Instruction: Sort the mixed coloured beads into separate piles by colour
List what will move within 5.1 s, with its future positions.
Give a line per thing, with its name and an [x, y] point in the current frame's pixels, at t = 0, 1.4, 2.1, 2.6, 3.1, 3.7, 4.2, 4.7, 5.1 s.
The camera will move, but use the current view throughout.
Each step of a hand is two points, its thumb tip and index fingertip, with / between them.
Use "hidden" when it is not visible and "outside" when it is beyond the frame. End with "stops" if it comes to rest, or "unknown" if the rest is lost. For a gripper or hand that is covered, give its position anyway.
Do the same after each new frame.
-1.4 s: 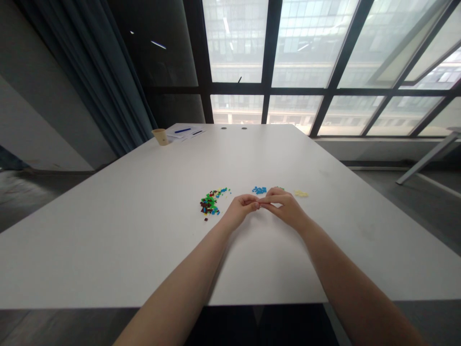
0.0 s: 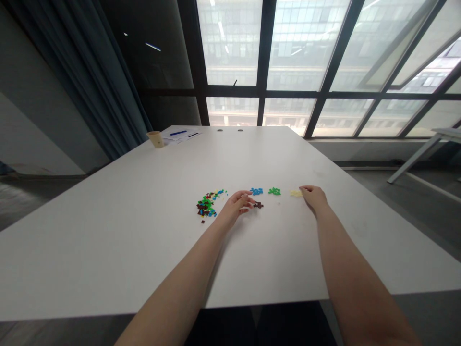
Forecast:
small blue bead: hidden hidden [247, 196] [251, 199] [261, 194] hidden hidden hidden hidden
left hand: [250, 194]/[252, 195] [240, 192]/[239, 193] [246, 196]/[246, 198] [251, 199]/[251, 200] [225, 200]/[223, 198] [223, 200]/[224, 200] [248, 199]/[252, 200] stops
right hand: [301, 189]/[301, 189] [292, 186]/[288, 185] [266, 193]/[263, 189] [256, 199]/[252, 199] [262, 194]/[261, 195] [275, 192]/[273, 192] [259, 200]/[256, 196] stops

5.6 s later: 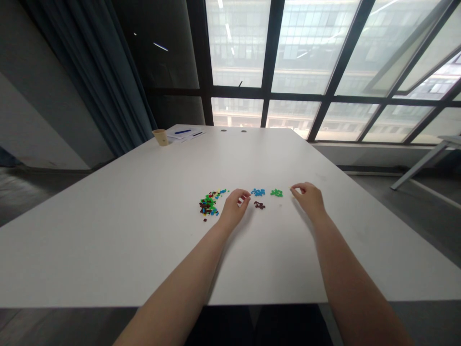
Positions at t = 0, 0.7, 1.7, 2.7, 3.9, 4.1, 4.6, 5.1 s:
small yellow bead: [291, 189] [302, 194] hidden hidden hidden hidden hidden hidden
small green bead: hidden hidden hidden [256, 201] [285, 193] [282, 195] hidden hidden
left hand: [248, 198]/[250, 198] [242, 194]/[244, 193] [221, 194]/[222, 195] [255, 201]/[255, 199] [253, 200]/[252, 193] [255, 202]/[254, 195] [213, 187]/[218, 181] [227, 197]/[229, 195]
right hand: [291, 189]/[290, 190] [303, 194]/[303, 194] [297, 188]/[304, 198] [259, 202]/[256, 201] [287, 194]/[285, 194] [285, 198]/[282, 197] [289, 193]/[288, 194] [284, 193]/[283, 196]

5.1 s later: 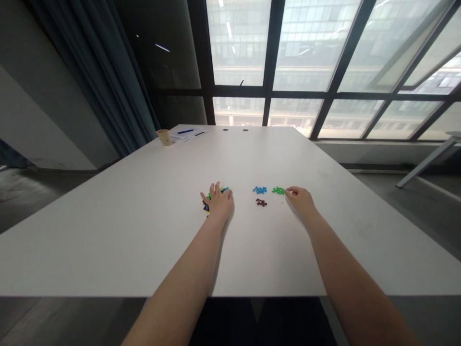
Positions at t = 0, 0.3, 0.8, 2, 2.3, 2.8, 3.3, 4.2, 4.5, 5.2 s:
small green bead: hidden hidden hidden [260, 201] [259, 201] [261, 199] [276, 188] hidden hidden hidden
left hand: [230, 195]/[231, 193] [229, 197]/[232, 197] [233, 198]/[236, 201] [256, 199]/[257, 200] [257, 198]/[257, 199] [259, 199]/[260, 200] [257, 196]/[258, 198] [238, 187]/[238, 187] [225, 183]/[223, 183] [231, 184]/[228, 185]
right hand: [286, 191]/[285, 193] [286, 191]/[284, 193] [285, 191]/[284, 194] [283, 190]/[282, 194] [283, 191]/[282, 194] [265, 201]/[262, 198] [278, 190]/[276, 191] [287, 192]/[284, 191] [285, 196]/[282, 196] [284, 195]/[282, 196]

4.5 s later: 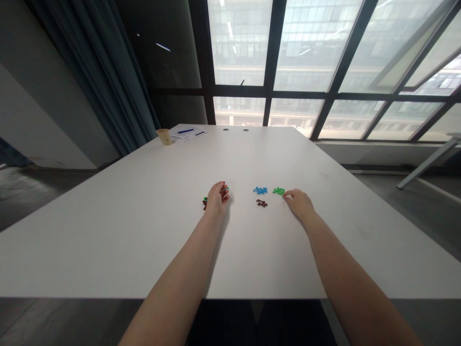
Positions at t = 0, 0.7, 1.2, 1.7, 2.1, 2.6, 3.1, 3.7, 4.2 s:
left hand: [225, 183]/[223, 184] [231, 184]/[229, 186] [231, 185]/[229, 185] [213, 185]/[217, 179] [225, 196]/[230, 187] [225, 191]/[231, 187] [238, 200]/[235, 190] [247, 194]/[245, 192] [247, 193]/[246, 191]

